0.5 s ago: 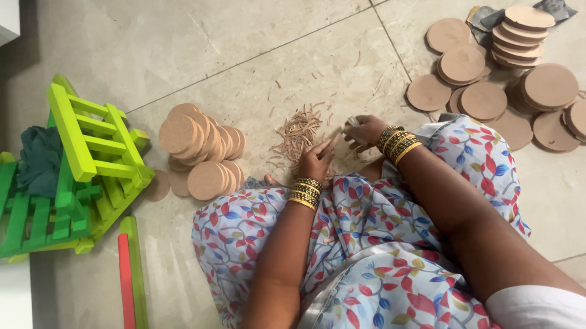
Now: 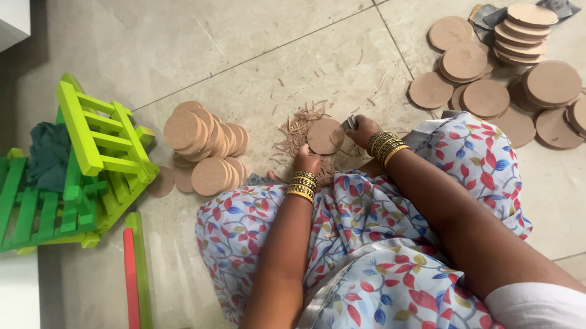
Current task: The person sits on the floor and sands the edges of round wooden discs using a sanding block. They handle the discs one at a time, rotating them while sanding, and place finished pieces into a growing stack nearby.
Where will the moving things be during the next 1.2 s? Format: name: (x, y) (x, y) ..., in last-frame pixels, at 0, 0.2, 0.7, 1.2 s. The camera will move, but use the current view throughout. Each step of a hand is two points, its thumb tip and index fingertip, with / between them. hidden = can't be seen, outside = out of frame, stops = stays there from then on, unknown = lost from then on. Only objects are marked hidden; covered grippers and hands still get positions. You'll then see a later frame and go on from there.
round wooden disc: (325, 136) (325, 136) (330, 139) (333, 153)
left hand: (318, 151)/(311, 140) (327, 147)/(312, 139) (330, 143)/(317, 144) (321, 133)/(322, 131)
right hand: (342, 131)/(352, 124) (335, 136)/(339, 131) (337, 140)/(341, 136) (339, 124)/(345, 121)

